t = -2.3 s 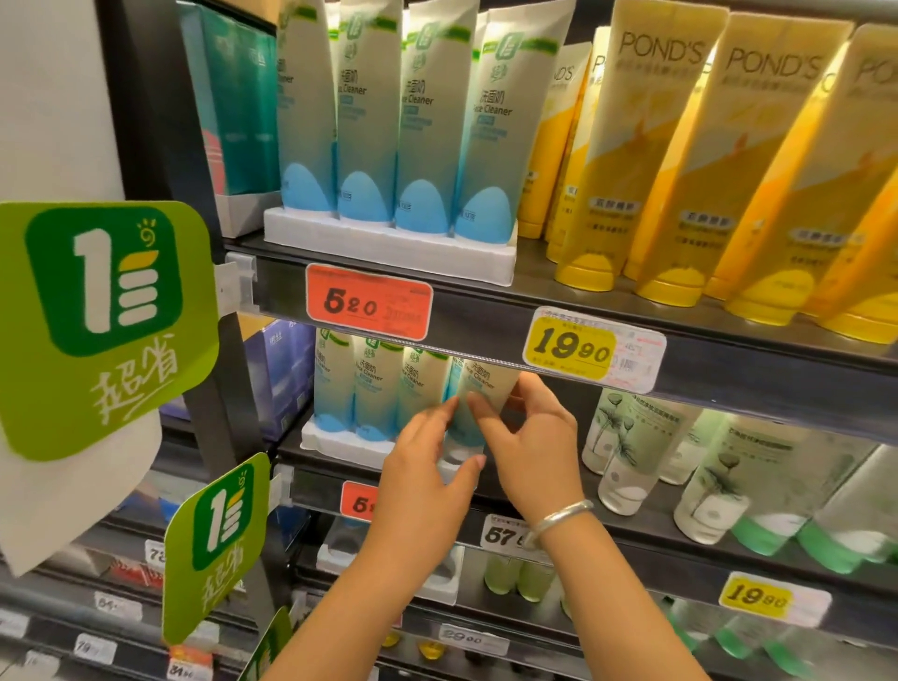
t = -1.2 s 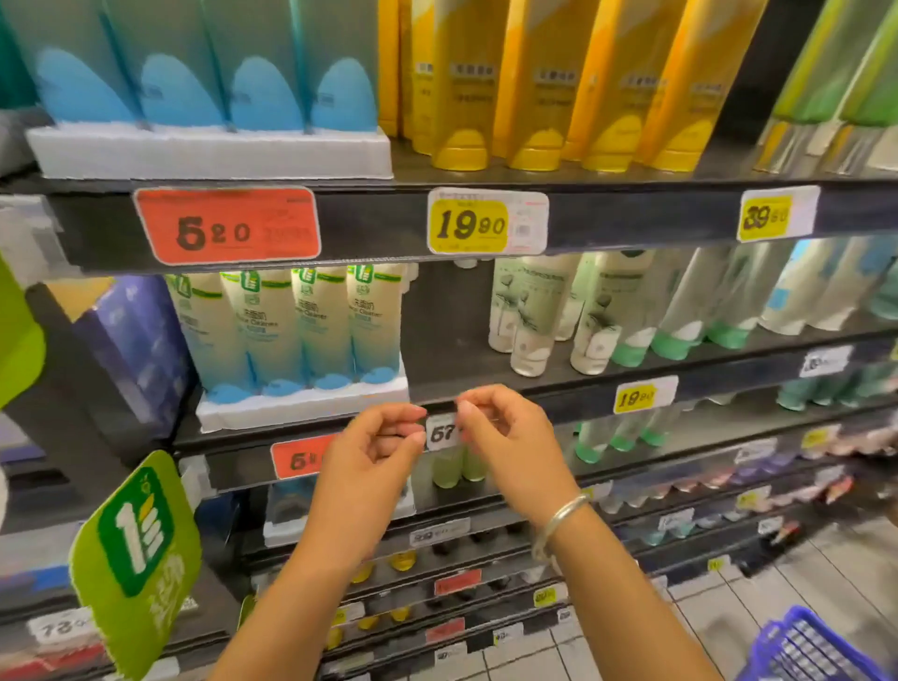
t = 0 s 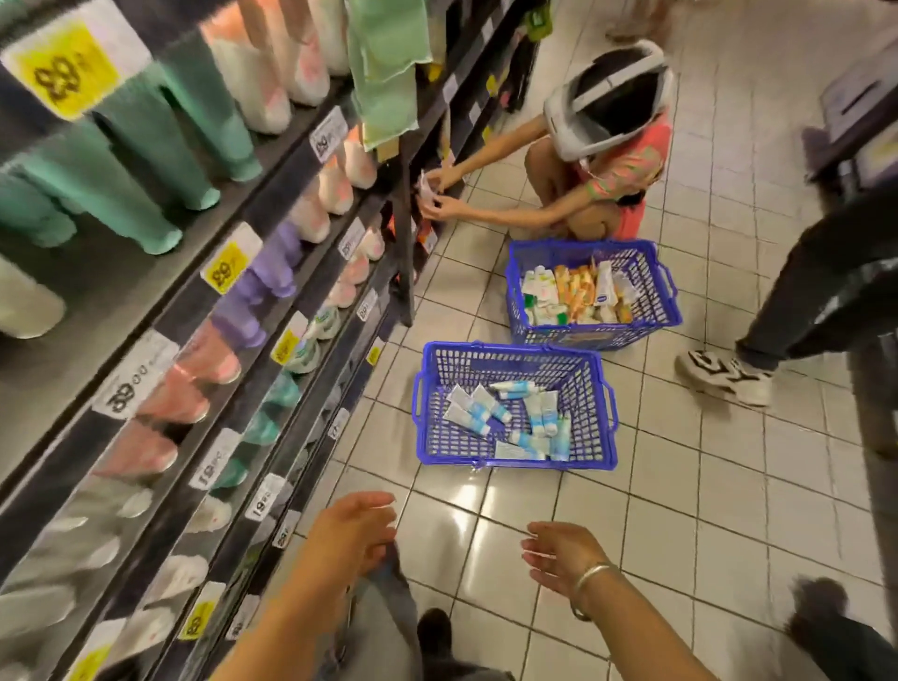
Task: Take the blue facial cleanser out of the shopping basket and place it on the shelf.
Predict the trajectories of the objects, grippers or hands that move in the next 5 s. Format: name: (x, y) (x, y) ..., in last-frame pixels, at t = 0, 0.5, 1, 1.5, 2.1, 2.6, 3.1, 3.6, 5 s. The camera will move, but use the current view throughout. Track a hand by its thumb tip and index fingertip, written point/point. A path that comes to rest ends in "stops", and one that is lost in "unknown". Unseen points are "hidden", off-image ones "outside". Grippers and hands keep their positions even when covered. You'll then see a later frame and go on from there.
blue and white facial cleanser tube: (491, 404) (491, 404) (491, 404) (514, 407) (528, 409) (526, 408) (531, 337) (520, 220) hidden
blue and white facial cleanser tube: (466, 420) (466, 420) (466, 420) (466, 420) (489, 429) (488, 433) (489, 357) (469, 236) hidden
left hand: (392, 511)/(397, 500) (477, 400)/(480, 393) (492, 392)/(494, 387) (502, 430)/(495, 439) (501, 430)/(484, 435) (497, 434)/(490, 438) (499, 365)/(489, 366) (472, 245)/(488, 245) unknown
right hand: (530, 531)/(526, 531) (591, 449)/(591, 445) (535, 406)/(533, 410) (518, 427)/(521, 407) (525, 419)/(521, 423) (519, 422)/(518, 423) (525, 353)/(521, 349) (519, 231)/(501, 244) unknown

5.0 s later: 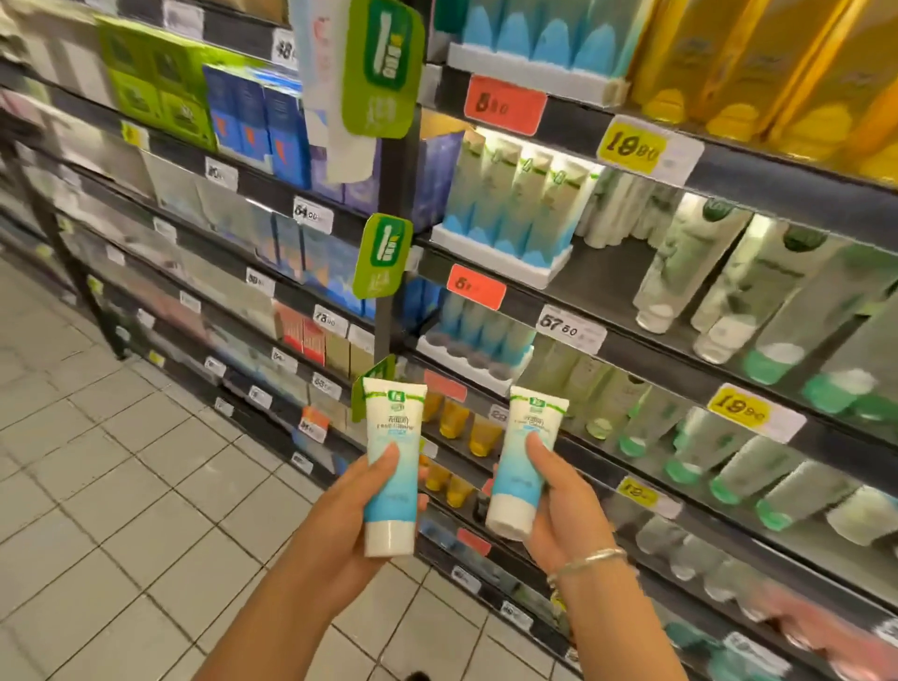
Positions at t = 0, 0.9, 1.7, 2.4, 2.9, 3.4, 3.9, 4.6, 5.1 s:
blue and white facial cleanser tube: (525, 461) (442, 338) (427, 325) (424, 326) (424, 326) (424, 326) (424, 326) (424, 326) hidden
blue and white facial cleanser tube: (391, 466) (334, 360) (329, 354) (428, 362) (451, 335) (446, 337) (447, 328) (447, 328) hidden
left hand: (399, 456)/(416, 450) (335, 374)/(342, 366) (336, 373)/(342, 360) (428, 376)/(429, 368) (449, 345)/(446, 335) (445, 350)/(446, 332) (428, 356)/(433, 349) (410, 471)/(419, 469) outside
right hand: (518, 437)/(505, 439) (439, 333)/(445, 327) (417, 320)/(440, 327) (429, 364)/(434, 348) (462, 335)/(467, 352) (461, 335)/(462, 328) (464, 353)/(465, 366) (507, 577)/(500, 572) outside

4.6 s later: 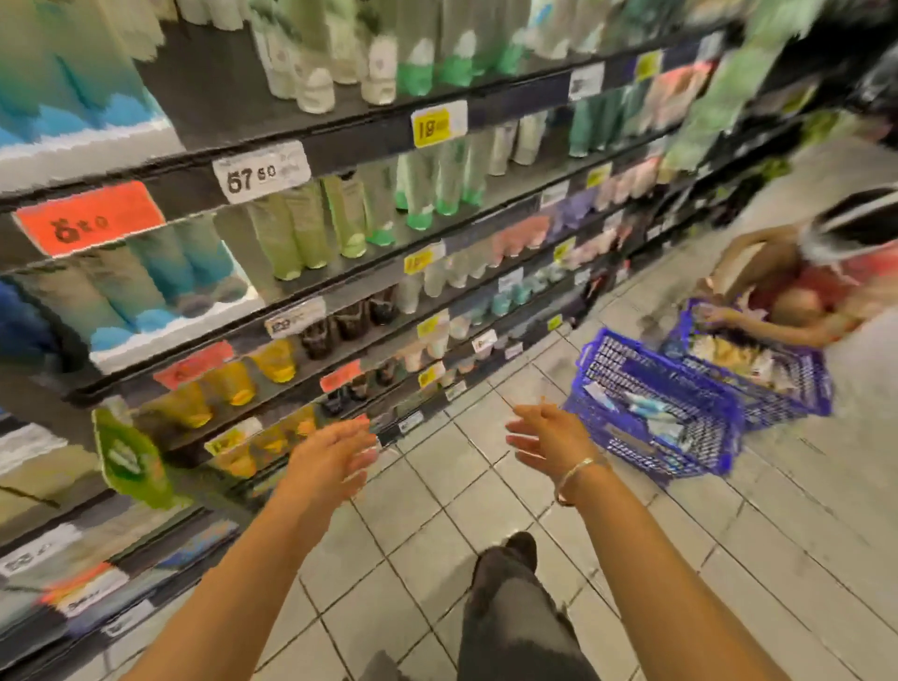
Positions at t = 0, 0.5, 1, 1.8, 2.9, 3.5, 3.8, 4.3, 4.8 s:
blue and white facial cleanser tube: (600, 397) (600, 397) (600, 397) (600, 397) (628, 458) (636, 436) (663, 403) (708, 308) (740, 266)
blue and white facial cleanser tube: hidden hidden (691, 489) (691, 489) (676, 495) (706, 464) (729, 421) (787, 309) (855, 242)
left hand: (366, 434)/(372, 423) (591, 433)/(598, 428) (701, 385)/(709, 384) (707, 374)/(715, 371) (650, 458)/(638, 452) (657, 434)/(654, 429) (686, 400)/(684, 397) (750, 285)/(733, 293) (821, 229)/(799, 246)
right hand: (515, 410)/(510, 414) (741, 513)/(734, 515) (819, 483)/(820, 483) (770, 439)/(776, 430) (688, 486)/(679, 493) (708, 452)/(700, 460) (734, 418)/(719, 419) (796, 306)/(774, 312) (861, 238)/(829, 250)

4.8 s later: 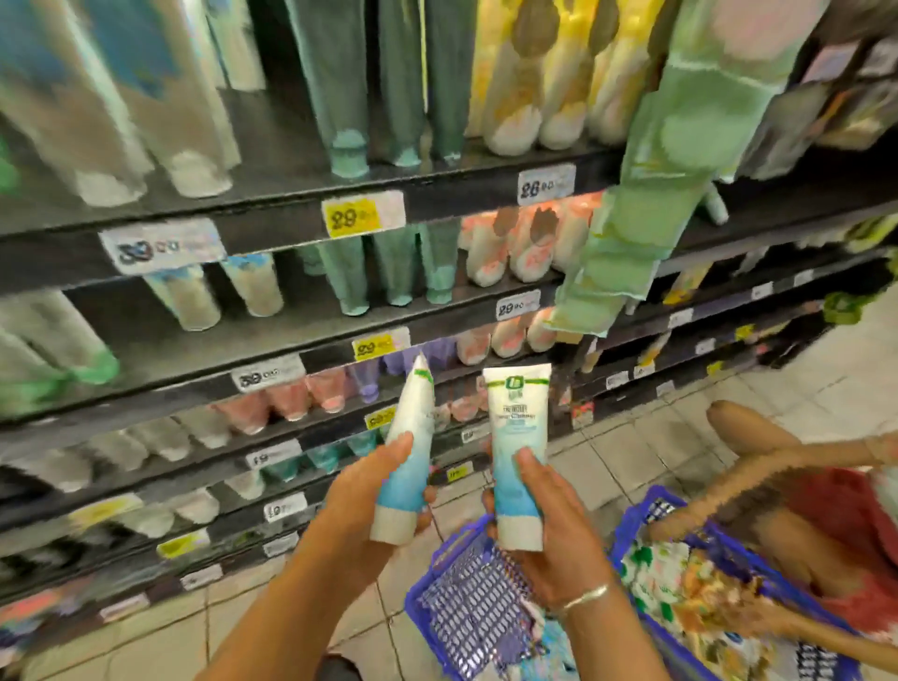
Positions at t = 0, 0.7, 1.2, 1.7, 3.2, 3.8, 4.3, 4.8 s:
blue and white facial cleanser tube: (406, 449) hidden hidden hidden hidden outside outside outside
blue and white facial cleanser tube: (518, 456) outside hidden outside outside outside stops

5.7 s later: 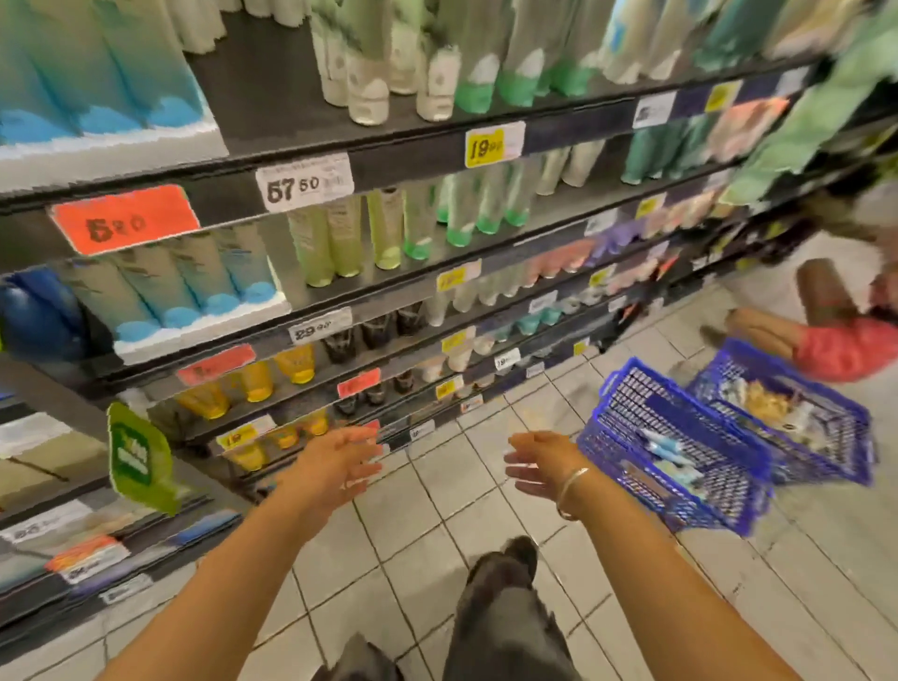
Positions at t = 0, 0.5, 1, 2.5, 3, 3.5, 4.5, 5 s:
blue and white facial cleanser tube: hidden (666, 501) (666, 501) (666, 501) (676, 528) (659, 523) (752, 389) (748, 368)
blue and white facial cleanser tube: hidden (688, 514) (688, 514) (703, 546) (693, 540) (707, 547) (837, 417) (827, 349)
left hand: (376, 445)/(383, 435) (586, 482)/(595, 477) (782, 467)/(789, 466) (684, 504)/(680, 503) (704, 506)/(696, 511) (692, 507)/(685, 511) (800, 356)/(821, 375) (838, 346)/(890, 354)
right hand: (510, 443)/(509, 442) (732, 554)/(734, 553) outside (713, 520)/(724, 535) (708, 520)/(718, 530) (719, 522)/(719, 521) (886, 382)/(866, 382) outside

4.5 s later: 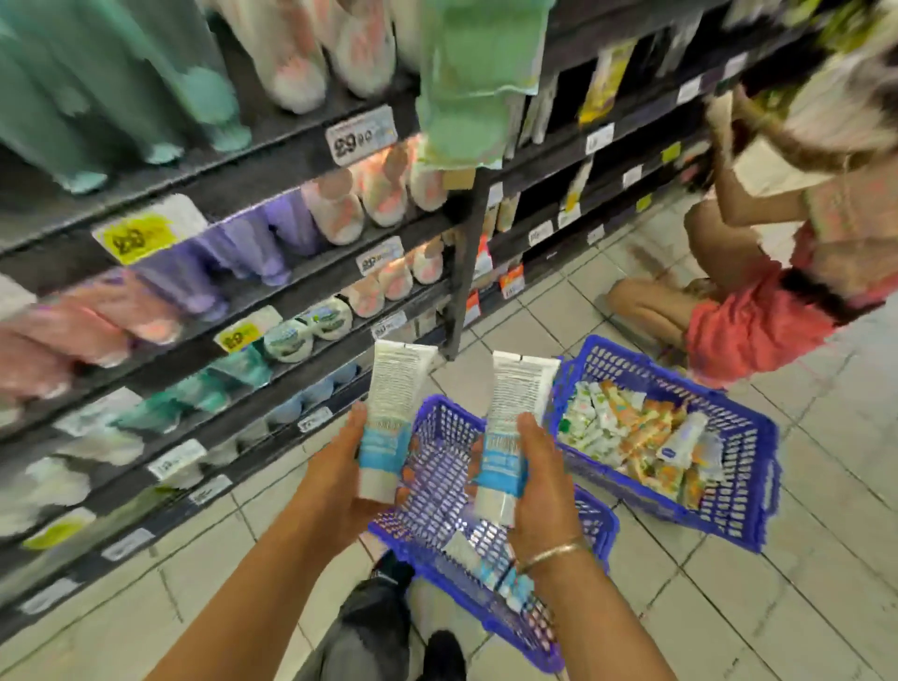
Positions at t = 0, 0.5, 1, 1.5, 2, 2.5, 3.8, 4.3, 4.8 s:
blue and white facial cleanser tube: (391, 418) outside hidden hidden hidden hidden hidden hidden hidden
blue and white facial cleanser tube: (511, 437) (169, 587) hidden hidden hidden hidden hidden hidden hidden
left hand: (366, 401)/(413, 427) outside unknown
right hand: (516, 413)/(489, 417) (50, 675)/outside unknown

